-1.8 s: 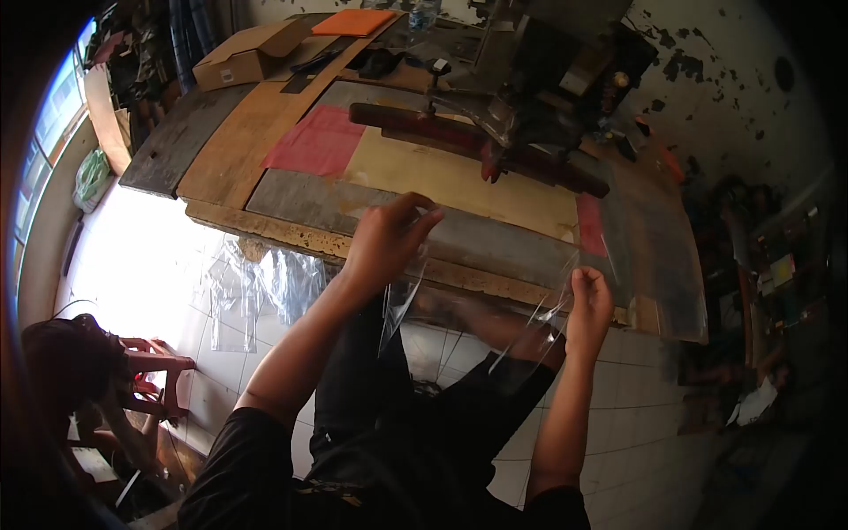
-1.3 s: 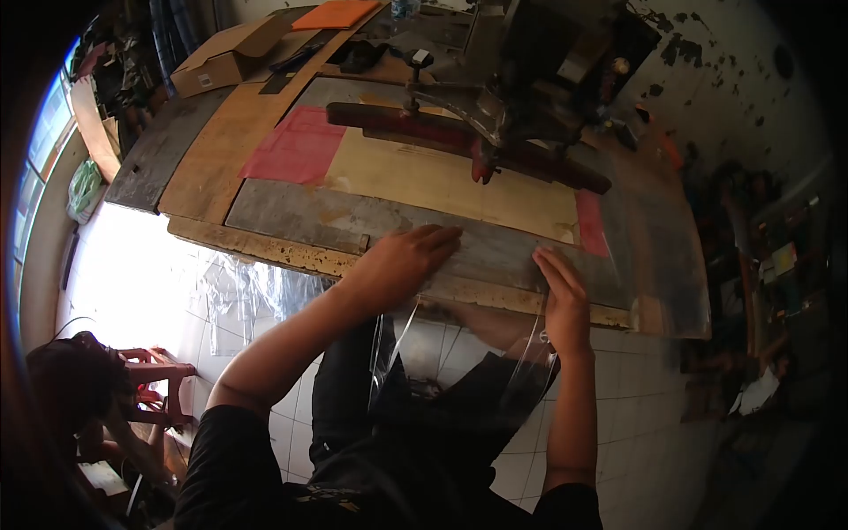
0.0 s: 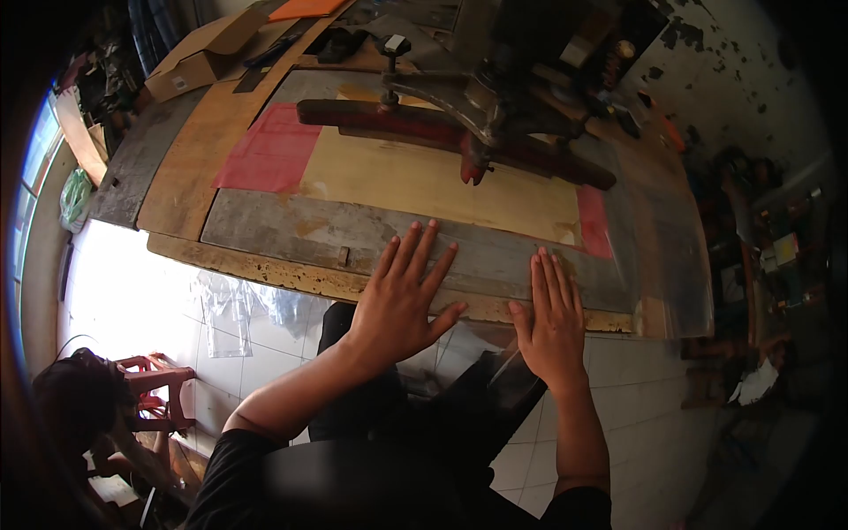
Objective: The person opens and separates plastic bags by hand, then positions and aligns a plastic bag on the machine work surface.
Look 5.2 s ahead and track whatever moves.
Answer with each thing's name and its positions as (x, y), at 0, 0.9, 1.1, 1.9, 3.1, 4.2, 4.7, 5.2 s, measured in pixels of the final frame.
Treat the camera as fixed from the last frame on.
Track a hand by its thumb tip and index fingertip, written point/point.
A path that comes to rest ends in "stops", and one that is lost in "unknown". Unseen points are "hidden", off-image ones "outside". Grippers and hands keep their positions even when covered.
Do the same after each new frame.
clear plastic bag: (474, 311) (476, 317) (477, 319) (469, 322) (467, 407) (474, 324) stops
left hand: (461, 305)/(450, 243) (460, 307)/(450, 240) (463, 303)/(452, 236) (457, 305)/(446, 245) (495, 348)/(489, 332) (466, 325)/(468, 265) unknown
right hand: (514, 301)/(539, 257) (516, 298)/(542, 256) (518, 296)/(544, 253) (517, 305)/(543, 266) (532, 341)/(537, 325) (574, 291)/(567, 272) (575, 293)/(567, 273) (481, 312)/(501, 264)

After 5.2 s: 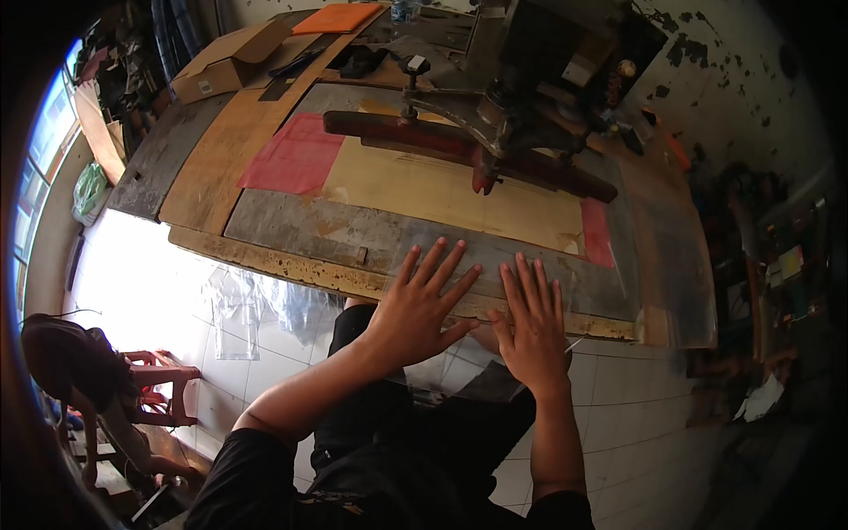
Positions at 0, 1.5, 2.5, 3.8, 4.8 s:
left hand: (476, 323)/(478, 266) (438, 291)/(450, 253) (442, 295)/(453, 253) (440, 292)/(447, 252) (441, 295)/(446, 253)
right hand: (488, 313)/(508, 268) (536, 322)/(543, 288) (541, 307)/(561, 281) (543, 302)/(562, 278) (564, 292)/(587, 282)

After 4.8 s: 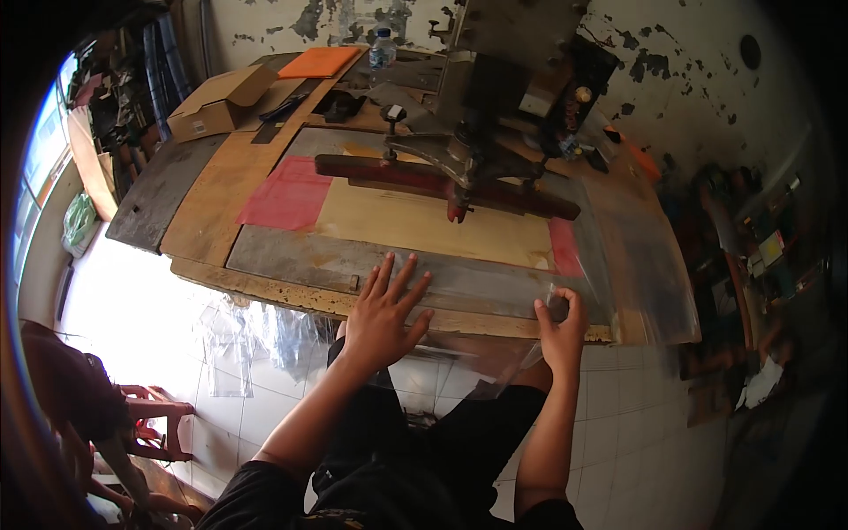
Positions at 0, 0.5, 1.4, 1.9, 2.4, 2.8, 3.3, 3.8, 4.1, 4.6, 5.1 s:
clear plastic bag: (464, 325) (472, 330) (457, 337) (459, 348) (461, 334) (471, 344) (468, 383) (468, 396) (469, 399) (473, 399) (473, 385)
left hand: (426, 312)/(427, 275) (409, 300)/(381, 247) (369, 415)/(380, 388) (430, 292)/(428, 270) (434, 295)/(419, 285) (485, 331)/(483, 301) (507, 359)/(502, 352) (509, 379)/(507, 352) (498, 373)/(499, 348) (491, 370)/(496, 351) (503, 393)/(507, 366)
right hand: (538, 303)/(557, 292) (574, 318)/(581, 295) (531, 417)/(540, 422) (532, 422)/(523, 415) (534, 303)/(543, 292) (527, 351)/(531, 344) (517, 372)/(524, 361) (531, 358)/(549, 334) (533, 371)/(549, 344) (518, 405)/(540, 372) (521, 381)/(546, 348)

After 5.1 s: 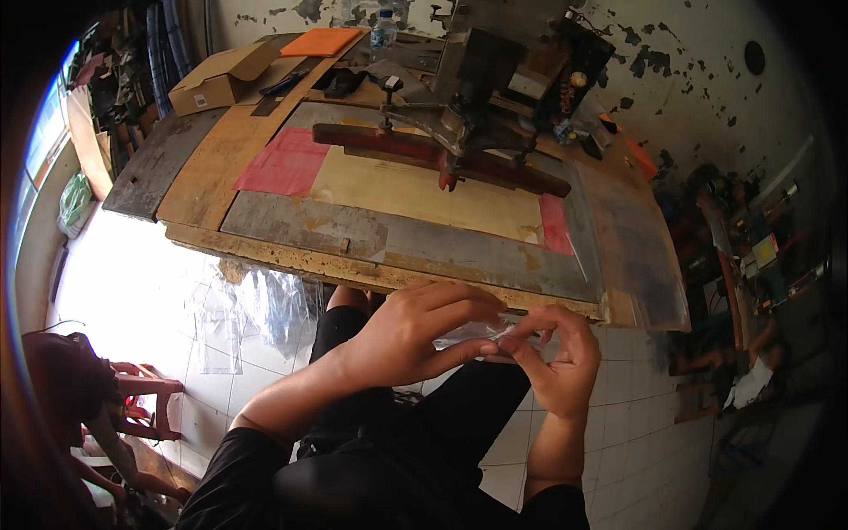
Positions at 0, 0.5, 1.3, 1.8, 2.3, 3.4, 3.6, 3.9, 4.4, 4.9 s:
clear plastic bag: (457, 339) (442, 335) (443, 335) (464, 314) (445, 306) (442, 296) stops
left hand: (487, 349)/(492, 320) (480, 337)/(491, 331) (480, 330)/(484, 289) (421, 313)/(425, 264) (396, 236)/(391, 222) (460, 306)/(454, 252) (455, 301)/(449, 252) (446, 297)/(439, 250) (440, 294)/(438, 251) (435, 292)/(426, 248)
right hand: (507, 340)/(531, 304) (493, 355)/(513, 320) (492, 332)/(499, 316) (570, 289)/(569, 282) (541, 264)/(540, 254) (496, 286)/(515, 256) (493, 288)/(506, 256) (494, 287)/(501, 258) (449, 287)/(460, 251) (497, 292)/(509, 261)

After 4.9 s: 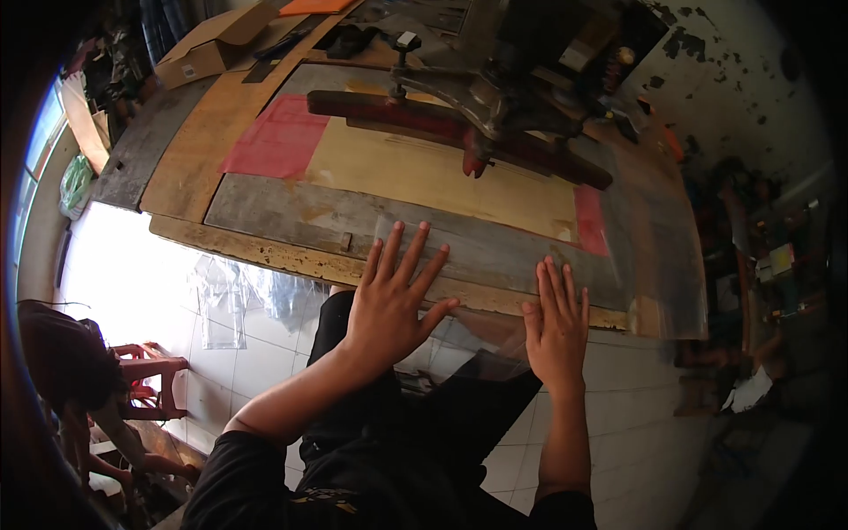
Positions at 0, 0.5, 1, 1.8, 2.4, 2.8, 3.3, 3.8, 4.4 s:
left hand: (453, 303)/(445, 249) (446, 301)/(444, 249) (442, 296)/(441, 247) (432, 293)/(423, 238) (428, 301)/(421, 247) unknown
right hand: (523, 302)/(540, 265) (465, 300)/(487, 258) (529, 302)/(537, 273) (536, 306)/(558, 275) (538, 310)/(557, 283) (539, 309)/(556, 285) (440, 315)/(448, 273) (522, 321)/(524, 293) (567, 300)/(583, 281)

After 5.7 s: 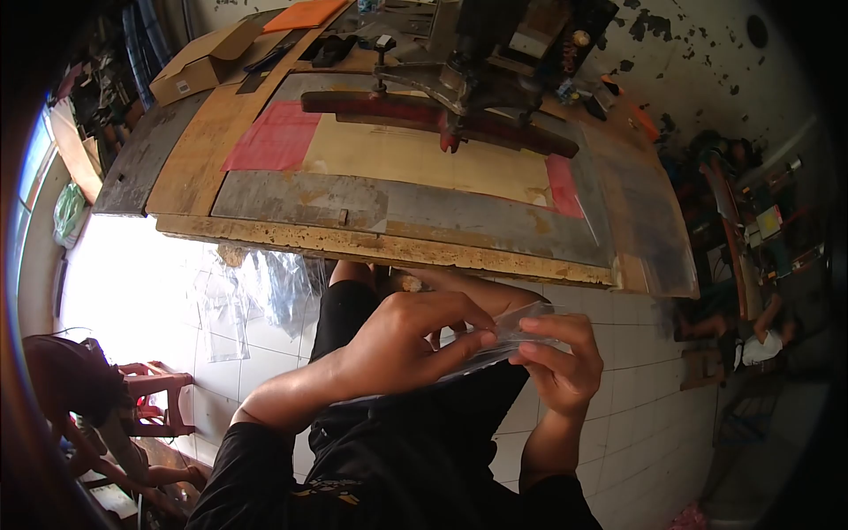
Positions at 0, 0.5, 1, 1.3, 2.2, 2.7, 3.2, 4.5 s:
clear plastic bag: (457, 355) (450, 368) (447, 373) (446, 362) (446, 362) (449, 345) (444, 336) (192, 332)
left hand: (486, 346)/(485, 333) (489, 347)/(495, 325) (490, 343)/(495, 320) (486, 341)/(490, 324) (481, 340)/(490, 285) (457, 352)/(466, 308) (427, 340)/(427, 327) (146, 321)/(145, 320)
right hand: (505, 355)/(523, 350) (505, 357)/(522, 355) (501, 362)/(516, 359) (494, 360)/(507, 351) (492, 326)/(507, 317) (515, 304)/(530, 298) (509, 307)/(511, 295) (486, 274)/(493, 254)

